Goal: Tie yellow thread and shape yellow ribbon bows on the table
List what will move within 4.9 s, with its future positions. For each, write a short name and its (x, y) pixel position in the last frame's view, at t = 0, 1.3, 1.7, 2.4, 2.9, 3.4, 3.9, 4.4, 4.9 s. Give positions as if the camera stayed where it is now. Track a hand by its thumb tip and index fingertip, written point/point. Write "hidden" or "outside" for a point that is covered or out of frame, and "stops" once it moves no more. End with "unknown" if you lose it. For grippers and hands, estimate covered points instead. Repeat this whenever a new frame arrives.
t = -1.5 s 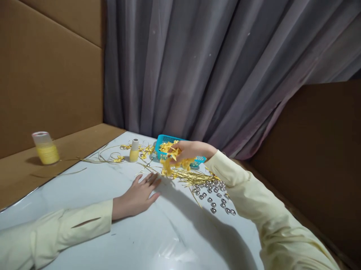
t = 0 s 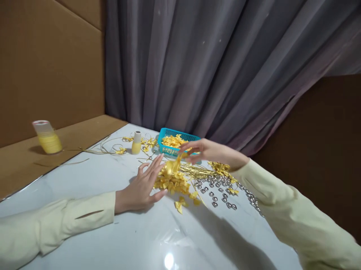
yellow ribbon bow: (180, 205) (169, 220) (169, 220) (166, 227) (169, 227) (170, 223) (172, 220) (171, 220) (172, 226)
left hand: (163, 188)/(166, 165) (165, 217)/(165, 221) (164, 217)/(164, 219) (162, 223)/(158, 223) (167, 222)/(161, 225) (170, 216)/(163, 220) (168, 219)/(162, 218) (170, 216)/(164, 220) (169, 224)/(161, 222)
right hand: (187, 158)/(180, 154) (169, 222)/(174, 219) (168, 226)/(174, 219) (166, 232)/(175, 228) (171, 221)/(177, 224) (173, 217)/(180, 221) (174, 216)/(182, 219) (174, 217)/(181, 220) (182, 226)/(179, 229)

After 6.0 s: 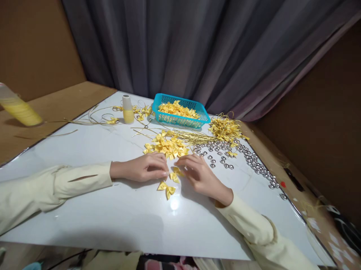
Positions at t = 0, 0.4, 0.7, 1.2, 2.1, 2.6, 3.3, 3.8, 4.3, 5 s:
yellow ribbon bow: (176, 174) (172, 178) (170, 179) (169, 180) (170, 179) (169, 179) (169, 181) (167, 182) (167, 182) (167, 185)
yellow ribbon bow: hidden hidden hidden hidden hidden hidden (191, 158) (191, 158) (191, 160) (173, 172)
left hand: (169, 174)/(165, 182) (170, 179)/(170, 174) (169, 179)/(169, 177) (170, 182)/(169, 178) (169, 171)/(165, 175) (170, 174)/(164, 176) (169, 175)/(163, 177) (169, 171)/(163, 174) (171, 172)/(173, 177) (170, 172)/(172, 169)
right hand: (183, 170)/(176, 168) (179, 176)/(176, 175) (175, 178)/(175, 177) (172, 180)/(175, 179) (174, 175)/(179, 178) (172, 176)/(178, 180) (171, 177)/(177, 179) (200, 163)/(193, 155) (193, 163)/(190, 163) (179, 171)/(178, 172)

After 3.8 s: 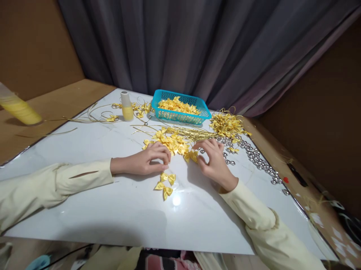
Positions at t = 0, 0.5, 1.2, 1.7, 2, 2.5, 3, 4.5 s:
yellow ribbon bow: (191, 156) (192, 157) (173, 168) (171, 171) (171, 172) (172, 176) (172, 172) (173, 176)
left hand: (169, 167)/(163, 170) (171, 169)/(173, 173) (170, 169)/(172, 166) (171, 168)/(171, 170) (171, 168)/(170, 170) (171, 171)/(165, 172) stops
right hand: (201, 159)/(194, 152) (193, 160)/(191, 159) (179, 168)/(179, 169) (177, 170)/(179, 171) (178, 171)/(179, 171) (175, 171)/(178, 175) (175, 168)/(180, 171) (174, 176)/(183, 175)

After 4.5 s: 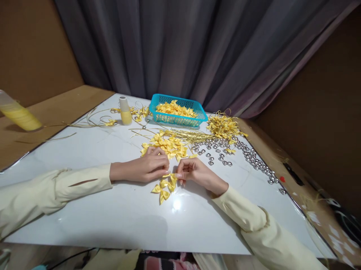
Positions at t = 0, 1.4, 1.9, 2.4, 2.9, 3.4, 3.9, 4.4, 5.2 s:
yellow ribbon bow: hidden (183, 168) (180, 170) (179, 173) (178, 175) (179, 177) stops
left hand: (169, 172)/(164, 174) (165, 171)/(169, 171) (178, 171)/(179, 169) (177, 171)/(176, 172) (176, 173)/(173, 173) (178, 174)/(174, 174) (177, 170)/(173, 172) (178, 171)/(173, 173) (176, 174)/(174, 175)
right hand: (172, 178)/(180, 177) (186, 161)/(184, 164) (181, 170)/(183, 168) (180, 173)/(185, 172) (179, 177)/(186, 174) (181, 176)/(188, 175) (183, 174)/(190, 172) (186, 175)/(190, 173) (187, 176)/(195, 173)

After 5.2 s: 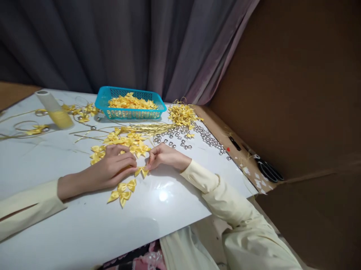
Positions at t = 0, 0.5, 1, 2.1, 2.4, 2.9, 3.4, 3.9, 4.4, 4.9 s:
yellow ribbon bow: hidden hidden hidden (142, 150) (142, 150) (132, 154) (132, 158) (134, 161) (135, 164) (137, 169)
left hand: (136, 171)/(136, 172) (137, 168)/(135, 169) (134, 167)/(134, 171) (125, 147)/(134, 156) (127, 146)/(135, 151) (130, 154)/(136, 153) (129, 153)/(132, 154) (132, 159)/(131, 158) (132, 162)/(131, 163) (132, 166)/(130, 169)
right hand: (147, 169)/(155, 165) (144, 169)/(155, 165) (141, 171)/(152, 166) (148, 153)/(145, 146) (147, 153)/(145, 148) (139, 163)/(132, 162) (135, 159)/(136, 151) (139, 158)/(141, 158) (145, 158)/(144, 161) (141, 166)/(148, 166)

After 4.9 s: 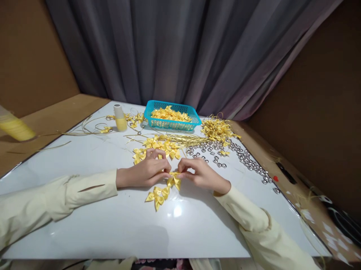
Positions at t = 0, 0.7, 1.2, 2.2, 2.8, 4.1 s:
yellow ribbon bow: hidden hidden hidden (175, 154) (170, 161) (171, 173)
left hand: (169, 173)/(166, 174) (168, 171)/(166, 176) (170, 169)/(167, 172) (168, 156)/(166, 161) (169, 162)/(175, 157) (167, 172)/(168, 172)
right hand: (177, 175)/(183, 176) (174, 182)/(184, 178) (174, 173)/(184, 173) (179, 159)/(178, 156) (177, 166)/(171, 170) (179, 168)/(179, 172)

